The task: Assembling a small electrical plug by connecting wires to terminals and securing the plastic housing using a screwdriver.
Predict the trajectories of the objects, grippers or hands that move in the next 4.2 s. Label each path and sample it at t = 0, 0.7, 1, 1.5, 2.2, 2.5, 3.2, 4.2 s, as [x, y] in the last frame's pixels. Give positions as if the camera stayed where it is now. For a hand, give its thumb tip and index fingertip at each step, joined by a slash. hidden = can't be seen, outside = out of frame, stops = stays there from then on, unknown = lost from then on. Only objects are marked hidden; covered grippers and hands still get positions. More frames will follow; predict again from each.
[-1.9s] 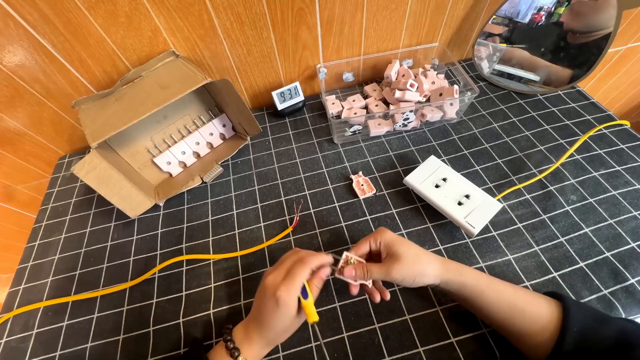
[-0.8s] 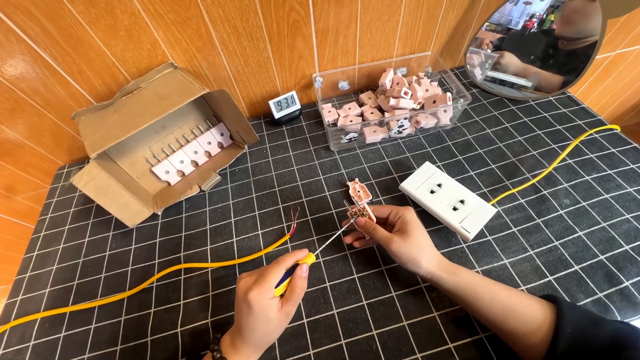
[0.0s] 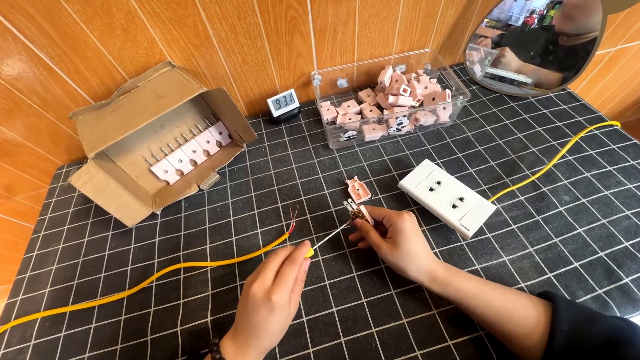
yellow and blue screwdriver: [310, 252] [307, 259] [303, 254] [285, 245] stops
pink plug body with prongs: [359, 213] [357, 214] [366, 192] [338, 222] [349, 238] [354, 228] [346, 230] [336, 256]
pink plug cover: [358, 190] [358, 190] [358, 190] [333, 206] [325, 266] [328, 272] [333, 269] [329, 259]
left hand: [308, 263]/[307, 242] [309, 267]/[306, 246] [302, 260]/[306, 241] [290, 268]/[294, 239] [329, 271]/[312, 250] [319, 278]/[327, 270] [338, 284]/[335, 269] [334, 277]/[331, 258]
right hand: [355, 224]/[350, 223] [354, 225]/[350, 228] [364, 205]/[359, 203] [345, 233]/[334, 209] [345, 236]/[335, 244] [352, 226]/[341, 237] [343, 236]/[332, 236] [340, 250]/[320, 259]

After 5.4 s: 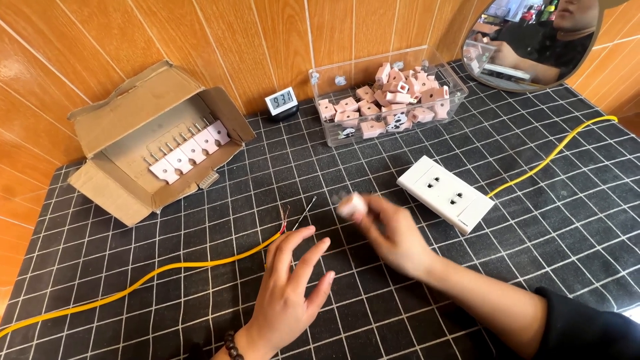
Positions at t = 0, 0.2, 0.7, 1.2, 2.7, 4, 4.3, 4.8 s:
yellow and blue screwdriver: [294, 229] [294, 229] [294, 229] [294, 229] [294, 229] [307, 231] [311, 237] [312, 237]
pink plug body with prongs: [353, 207] [363, 201] [331, 256] [345, 229] [329, 252] [363, 193] [361, 196] [359, 198]
pink plug cover: [348, 207] [360, 203] [326, 257] [341, 231] [325, 254] [361, 194] [359, 197] [356, 199]
left hand: [331, 272]/[328, 242] [330, 270]/[328, 242] [290, 255]/[298, 224] [313, 280]/[326, 265] [323, 265]/[322, 259] [300, 252]/[299, 237] [303, 260]/[305, 241] [306, 259]/[308, 241]
right hand: [354, 216]/[344, 203] [366, 209]/[372, 186] [336, 263]/[320, 244] [344, 231]/[336, 238] [330, 274]/[319, 256] [363, 207]/[355, 195] [359, 211]/[353, 198] [356, 217]/[353, 197]

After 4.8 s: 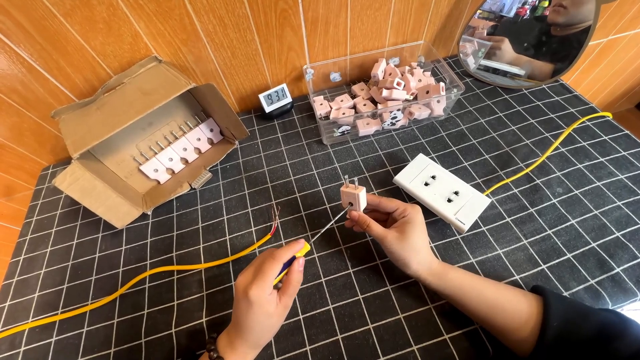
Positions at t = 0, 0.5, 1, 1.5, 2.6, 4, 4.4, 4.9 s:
yellow and blue screwdriver: [305, 248] [297, 243] [293, 239] [296, 243] [294, 246] [308, 253] [309, 263] [310, 250]
pink plug body with prongs: [355, 198] [352, 203] [349, 205] [351, 203] [349, 205] [341, 219] [341, 219] [336, 216]
pink plug cover: [351, 199] [347, 204] [344, 206] [346, 204] [344, 206] [336, 221] [336, 221] [332, 218]
left hand: [300, 262]/[302, 244] [293, 257]/[290, 235] [286, 252]/[295, 243] [291, 254]/[294, 238] [286, 261]/[285, 237] [280, 271]/[304, 248] [311, 271]/[330, 247] [311, 263]/[313, 235]
right hand: [351, 218]/[348, 197] [350, 223]/[351, 201] [348, 226]/[347, 202] [349, 223]/[349, 201] [347, 225]/[348, 204] [342, 236]/[339, 219] [342, 238]/[340, 209] [339, 230]/[333, 212]

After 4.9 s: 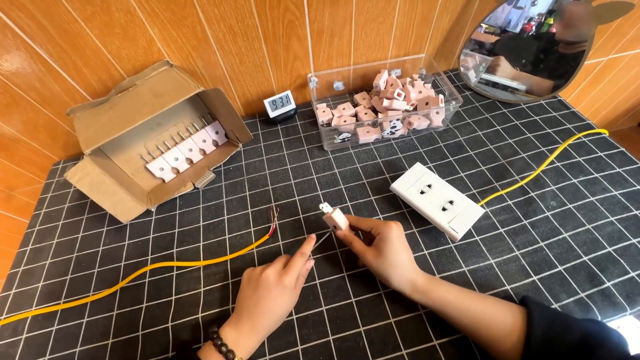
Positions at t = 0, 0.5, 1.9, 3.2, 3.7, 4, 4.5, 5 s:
yellow and blue screwdriver: [310, 252] [308, 246] [295, 264] [295, 264] [295, 264] [295, 264] hidden hidden
pink plug body with prongs: [337, 220] [340, 223] hidden hidden [141, 179] stops
pink plug cover: [333, 222] [335, 226] hidden hidden [141, 178] stops
left hand: [310, 265]/[314, 237] [306, 262]/[307, 241] [152, 160]/[157, 157] [157, 159]/[165, 165] [278, 156]/[252, 165] [329, 101]/[332, 113] [344, 114]/[355, 117] [349, 112]/[346, 113]
right hand: [340, 233]/[335, 216] [343, 238]/[343, 224] [331, 273]/[323, 264] [330, 276]/[320, 275] [329, 276]/[318, 274] [329, 294]/[314, 268] [330, 314]/[323, 297] unknown

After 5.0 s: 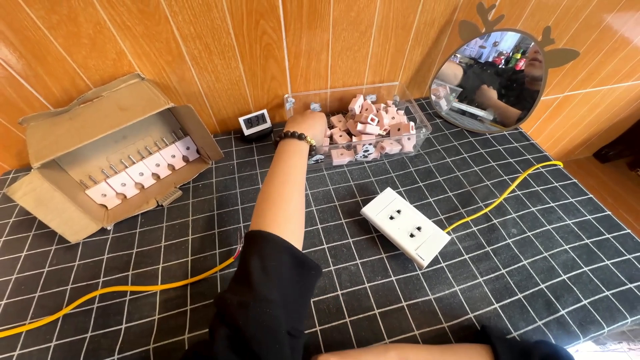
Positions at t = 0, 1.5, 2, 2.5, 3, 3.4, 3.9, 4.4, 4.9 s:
yellow and blue screwdriver: hidden [244, 249] [258, 284] [256, 275] [255, 274] [259, 280] [259, 290] [247, 272] [252, 273]
pink two-prong plug: hidden [331, 241] [315, 245] [317, 245] [315, 241] [321, 243] stops
left hand: [324, 136]/[322, 137] [236, 267]/[242, 246] [254, 296]/[255, 273] [246, 285]/[252, 268] [243, 288]/[255, 271] [247, 282]/[269, 272] [248, 277]/[267, 298] [235, 278]/[250, 270] [239, 277]/[254, 267]

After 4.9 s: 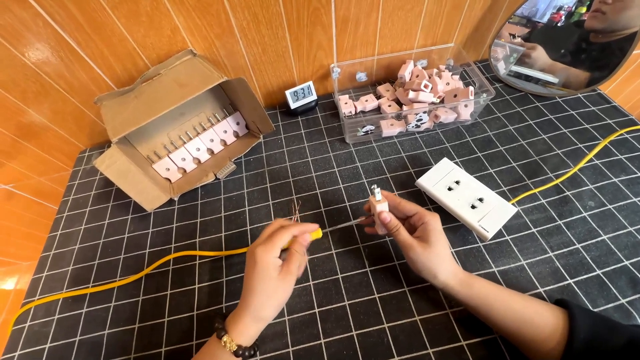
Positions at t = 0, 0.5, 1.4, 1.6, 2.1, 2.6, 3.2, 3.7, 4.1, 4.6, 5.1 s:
left hand: [304, 237]/[316, 228] [299, 233]/[315, 235] [306, 239]/[315, 232] [309, 239]/[317, 228] [304, 236]/[314, 231] [307, 240]/[311, 223] [303, 233]/[315, 232] [311, 240]/[315, 227] [316, 245]/[317, 224] [308, 239]/[316, 231] [300, 234]/[312, 230]
right hand: [381, 216]/[371, 193] [380, 217]/[372, 192] [377, 216]/[368, 194] [379, 215]/[369, 194] [376, 216]/[367, 196] [375, 218]/[364, 200] [374, 215]/[361, 204] stops

